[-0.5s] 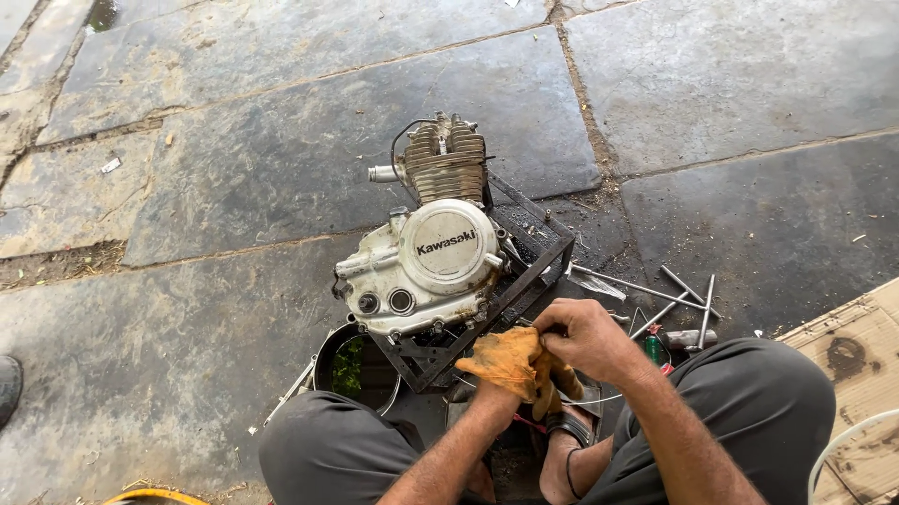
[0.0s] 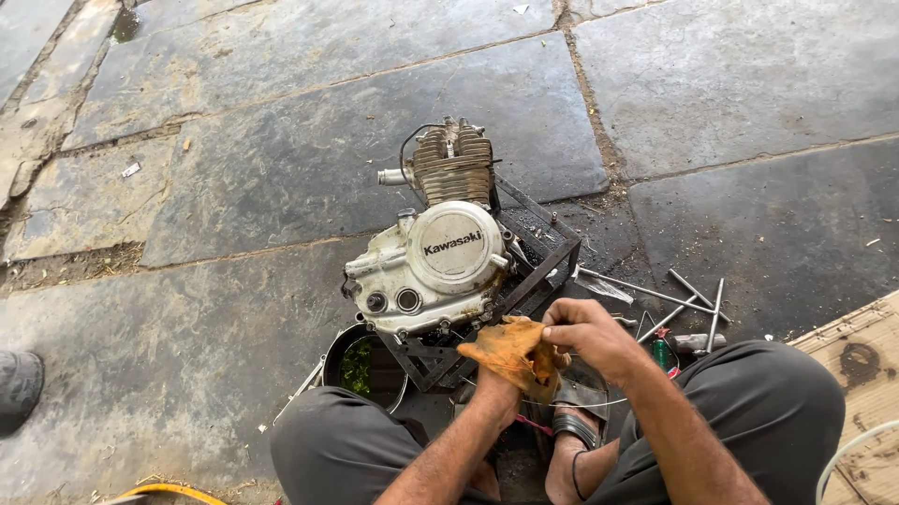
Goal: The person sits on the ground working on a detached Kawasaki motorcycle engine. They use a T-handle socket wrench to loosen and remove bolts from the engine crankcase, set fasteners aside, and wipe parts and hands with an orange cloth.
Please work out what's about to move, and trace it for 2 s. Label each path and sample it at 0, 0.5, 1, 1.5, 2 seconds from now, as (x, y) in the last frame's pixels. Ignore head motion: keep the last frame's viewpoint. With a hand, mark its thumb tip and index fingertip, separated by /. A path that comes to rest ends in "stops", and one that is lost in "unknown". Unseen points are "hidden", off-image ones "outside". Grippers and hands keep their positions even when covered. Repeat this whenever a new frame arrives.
orange cloth: (517, 358) (527, 359) (542, 391) (516, 417) (516, 417)
small metal fastener: hidden hidden (548, 307) (539, 312) (527, 311)
left hand: (529, 330)/(538, 332) (541, 335)/(545, 339) (538, 408)/(532, 392) (539, 323)/(537, 302) (516, 310)/(521, 306)
right hand: (548, 336)/(545, 336) (555, 330)/(543, 319) (561, 295)/(557, 284) (547, 305)/(544, 287) (540, 309)/(533, 300)

